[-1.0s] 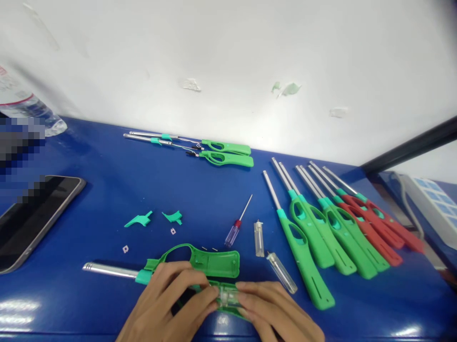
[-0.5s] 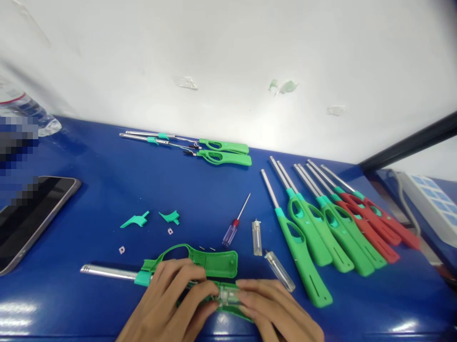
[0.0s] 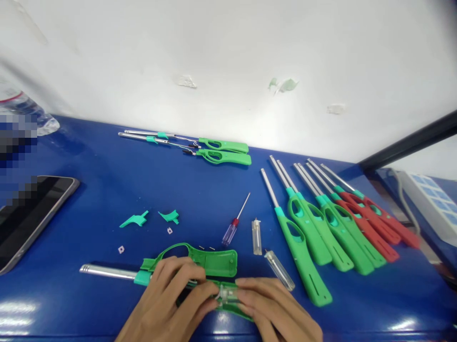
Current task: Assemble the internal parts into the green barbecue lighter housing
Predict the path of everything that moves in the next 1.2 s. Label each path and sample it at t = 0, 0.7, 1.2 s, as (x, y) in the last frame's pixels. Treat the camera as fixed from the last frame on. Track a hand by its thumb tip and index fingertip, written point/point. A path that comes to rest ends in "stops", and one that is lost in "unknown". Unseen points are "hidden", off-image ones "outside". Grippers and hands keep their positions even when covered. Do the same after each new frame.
left hand: (204, 290)/(216, 291) (198, 294)/(218, 292) (196, 300)/(218, 295)

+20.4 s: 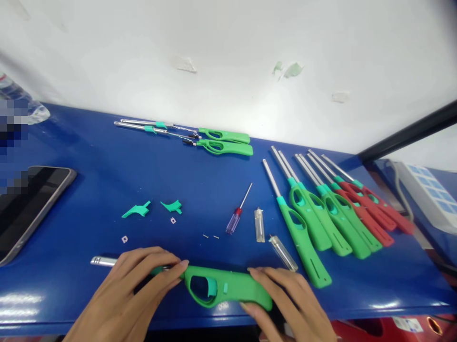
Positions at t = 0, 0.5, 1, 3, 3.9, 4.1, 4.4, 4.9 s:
green lighter body with metal barrel: (187, 276) (187, 275) (187, 273) (189, 277) (196, 280) (195, 280) (201, 275) (191, 294)
green lighter housing cover half: (228, 285) (227, 285) (227, 283) (230, 289) (234, 293) (233, 294) (236, 291) (234, 309)
left hand: (152, 291)/(185, 267) (153, 293)/(184, 266) (153, 290)/(183, 266) (151, 298)/(182, 268) (142, 294)/(201, 267) (146, 294)/(200, 265) (167, 281)/(217, 264) (141, 293)/(200, 277)

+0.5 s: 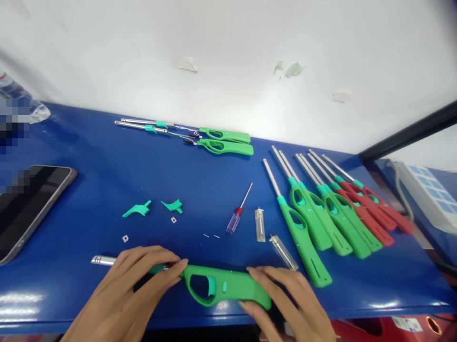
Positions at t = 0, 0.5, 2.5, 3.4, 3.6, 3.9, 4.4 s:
green lighter body with metal barrel: (187, 275) (187, 272) (189, 277) (196, 279) (195, 279) (201, 274) (192, 293)
green lighter housing cover half: (228, 284) (228, 283) (230, 288) (235, 292) (233, 293) (237, 290) (235, 308)
left hand: (153, 292)/(185, 266) (154, 289)/(183, 265) (151, 297)/(183, 267) (143, 293)/(201, 267) (147, 293)/(201, 265) (168, 280)/(218, 263) (142, 292)/(201, 276)

